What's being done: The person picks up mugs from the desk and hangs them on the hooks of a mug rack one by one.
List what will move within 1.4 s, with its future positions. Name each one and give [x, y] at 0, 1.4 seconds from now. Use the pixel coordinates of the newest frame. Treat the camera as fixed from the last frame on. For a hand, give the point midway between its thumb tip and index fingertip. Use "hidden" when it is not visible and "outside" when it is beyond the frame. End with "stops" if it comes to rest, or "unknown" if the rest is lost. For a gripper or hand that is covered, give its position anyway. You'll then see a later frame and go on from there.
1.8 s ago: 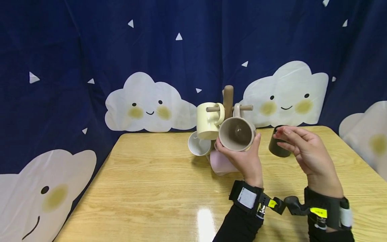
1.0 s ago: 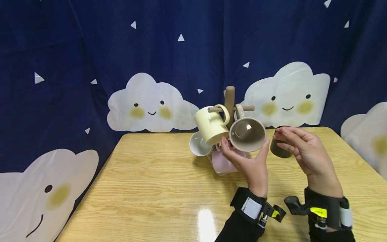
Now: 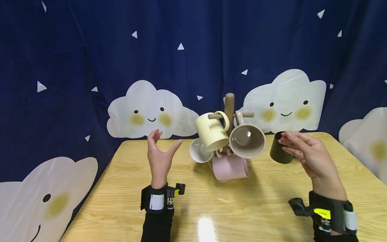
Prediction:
left hand: [172, 136] [188, 162]
right hand: [288, 136] [227, 98]

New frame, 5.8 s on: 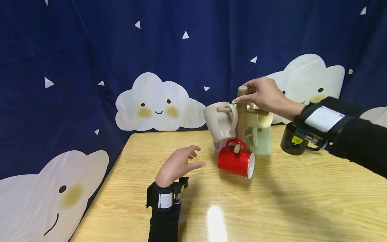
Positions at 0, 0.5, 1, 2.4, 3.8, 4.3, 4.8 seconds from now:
black mug: [294, 141] [294, 141] [294, 141] [294, 141] [299, 139] [306, 130] [327, 118]
right hand: [240, 99] [239, 99] [239, 98] [290, 105] [320, 139] [328, 135] [359, 122]

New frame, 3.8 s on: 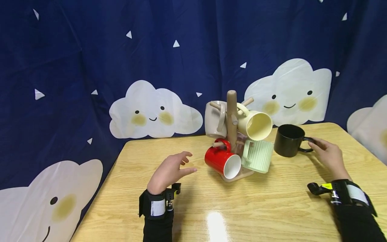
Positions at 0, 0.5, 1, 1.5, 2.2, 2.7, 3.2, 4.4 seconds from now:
black mug: [290, 141] [296, 131] [313, 120] [290, 127] [226, 156] [219, 179] [220, 180] [225, 162]
left hand: [196, 163] [196, 163] [196, 163] [196, 163] [196, 163] [196, 161] [202, 145] [220, 152]
right hand: [310, 140] [317, 136] [344, 123] [322, 127] [257, 152] [244, 162] [244, 163] [269, 140]

